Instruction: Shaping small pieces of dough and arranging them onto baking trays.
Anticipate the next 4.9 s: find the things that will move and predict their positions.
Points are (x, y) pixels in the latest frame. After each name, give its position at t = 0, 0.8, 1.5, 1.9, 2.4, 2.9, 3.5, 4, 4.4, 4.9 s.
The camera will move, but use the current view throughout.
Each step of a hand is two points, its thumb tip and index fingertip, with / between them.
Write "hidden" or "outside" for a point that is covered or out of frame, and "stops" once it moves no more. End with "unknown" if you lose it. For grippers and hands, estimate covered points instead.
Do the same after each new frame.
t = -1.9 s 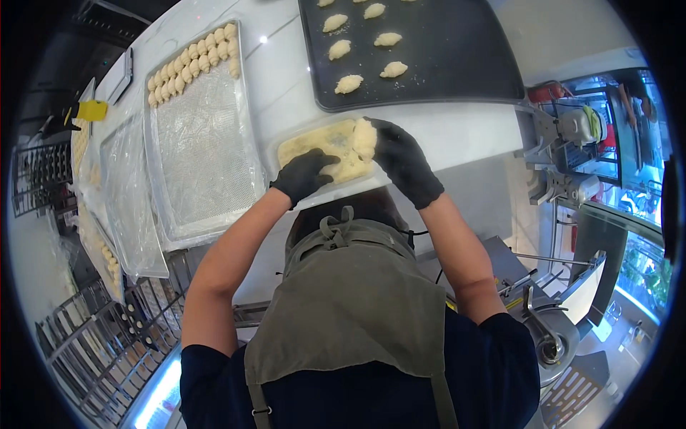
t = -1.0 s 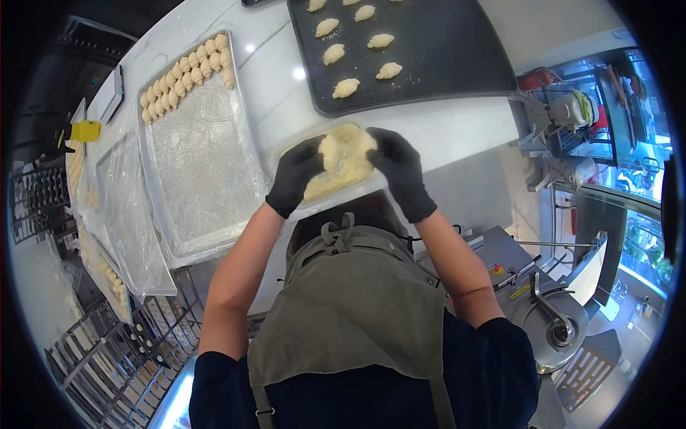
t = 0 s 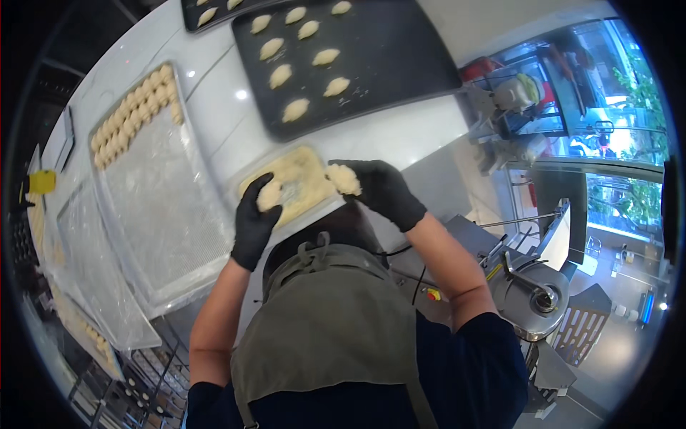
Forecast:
small rolled dough piece: (343, 179) (379, 81) stops
small rolled dough piece: (269, 194) (355, 54) (360, 49) stops
small rolled dough piece: (176, 113) (176, 113) (177, 108) (179, 159) (163, 235) (190, 240) hidden hidden hidden (265, 180)
small rolled dough piece: (171, 92) (171, 92) (171, 92) (171, 92) (174, 94) (184, 108) (358, 170) (332, 160) (314, 169) (300, 168)
left hand: (275, 210)/(266, 176) (356, 60)/(353, 45) (181, 110)/(172, 117) (168, 151)/(171, 147) (173, 241)/(165, 219) (201, 246)/(185, 224) (280, 189)/(271, 168) (278, 189)/(274, 173) (283, 193)/(277, 175) (276, 197)/(265, 174)
right hand: (358, 168)/(341, 155) (391, 46)/(383, 39) (241, 47)/(230, 38) (179, 92)/(179, 77) (189, 95)/(178, 84) (188, 128)/(187, 106) (362, 180)/(352, 159) (332, 172)/(329, 149) (319, 179)/(315, 157) (309, 178)/(305, 157)

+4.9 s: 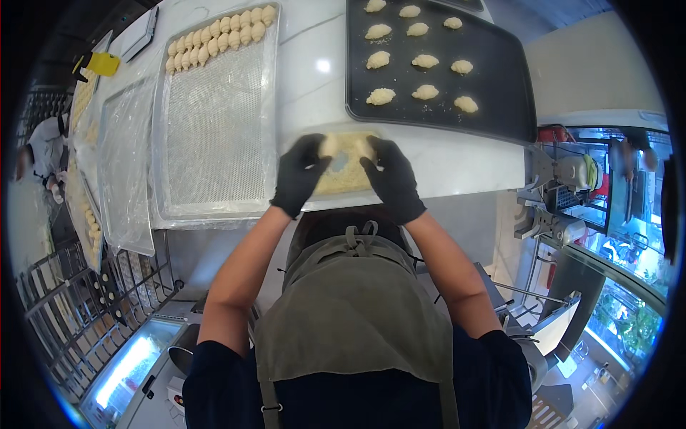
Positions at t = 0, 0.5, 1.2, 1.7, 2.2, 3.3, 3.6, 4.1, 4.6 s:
small rolled dough piece: (328, 147) (293, 155) (291, 153) (289, 152) (294, 153) (393, 73) (451, 37) stops
small rolled dough piece: (367, 149) (335, 155) hidden hidden (358, 164) (475, 151) (497, 118) stops
left hand: (331, 167)/(330, 141) (286, 161)/(289, 142) unknown
right hand: (369, 163)/(373, 142) (346, 157)/(340, 145) (318, 180)/(316, 164) (310, 182)/(307, 167) (356, 174)/(350, 153) (475, 160)/(470, 144) (503, 123)/(495, 111) stops

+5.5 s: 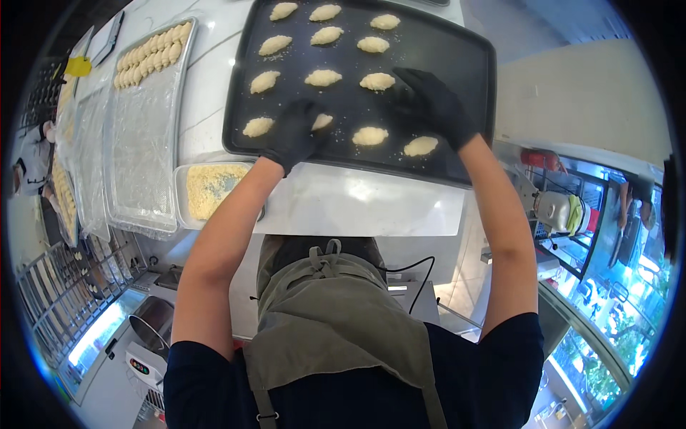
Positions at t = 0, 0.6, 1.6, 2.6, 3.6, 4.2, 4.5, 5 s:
small rolled dough piece: hidden (168, 56) (168, 56) (159, 216) (182, 204) (174, 206) (221, 208) (222, 201)
small rolled dough piece: (175, 51) (175, 51) (179, 128) (218, 193) (216, 201) (225, 200) (239, 205) (256, 209)
left hand: (324, 128)/(323, 109) (147, 128)/(143, 120) (177, 65)/(170, 55) (156, 220)/(160, 201) (180, 208)/(184, 189) (177, 213)/(176, 190) (226, 211)/(229, 190) (246, 204)/(258, 192)
right hand: (404, 110)/(400, 74) (275, 99)/(268, 79) (183, 121)/(192, 110) (218, 202)/(215, 184) (219, 207)/(214, 195) (236, 206)/(229, 193) (245, 216)/(248, 187) (264, 221)/(270, 194)

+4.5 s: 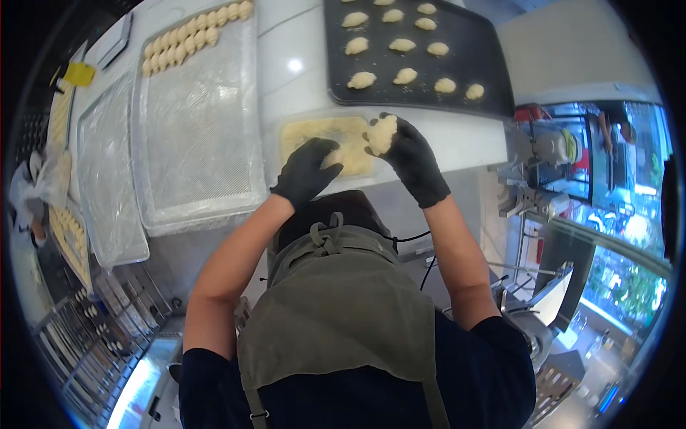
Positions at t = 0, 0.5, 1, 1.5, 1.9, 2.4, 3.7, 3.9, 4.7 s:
small rolled dough piece: (332, 160) (332, 152) (332, 145) (333, 138) (312, 132) (293, 136) (458, 31) stops
small rolled dough piece: (382, 134) (394, 139) (384, 136) (357, 139) (328, 142) (344, 151) (459, 63) (465, 59) (465, 59)
left hand: (335, 164)/(335, 143) (342, 164)/(351, 150) (341, 159)/(354, 147) (322, 140)/(328, 125) (307, 140)/(311, 121) (306, 152)/(299, 121) (435, 34)/(430, 21) (420, 38)/(412, 24) (186, 52)/(181, 51)
right hand: (389, 143)/(380, 121) (404, 149)/(397, 128) (392, 143)/(391, 125) (366, 142)/(366, 125) (335, 149)/(335, 128) (351, 165)/(352, 147) (467, 69)/(458, 51) (472, 54)/(462, 36) (292, 22)/(286, 19)

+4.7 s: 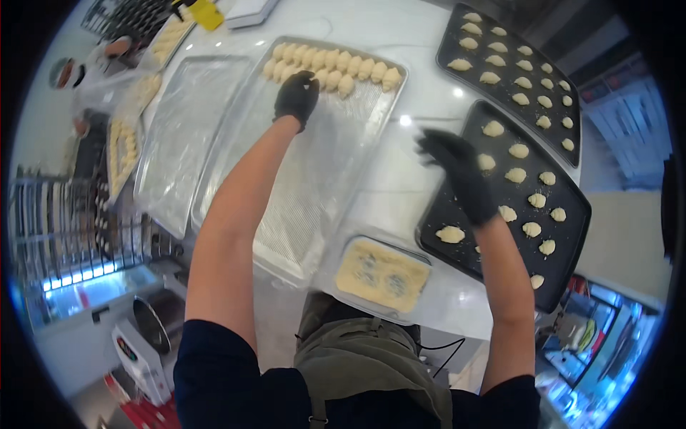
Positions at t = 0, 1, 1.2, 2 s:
small rolled dough piece: (332, 82) (313, 155) (314, 234) (337, 264)
small rolled dough piece: (346, 86) (383, 281) (360, 262) hidden
left hand: (317, 86)/(312, 79) (317, 167)/(325, 146) (311, 241)/(318, 213) (336, 270)/(333, 244)
right hand: (429, 148)/(426, 133) (382, 293)/(390, 269) (356, 272)/(363, 252) (353, 276)/(354, 260)

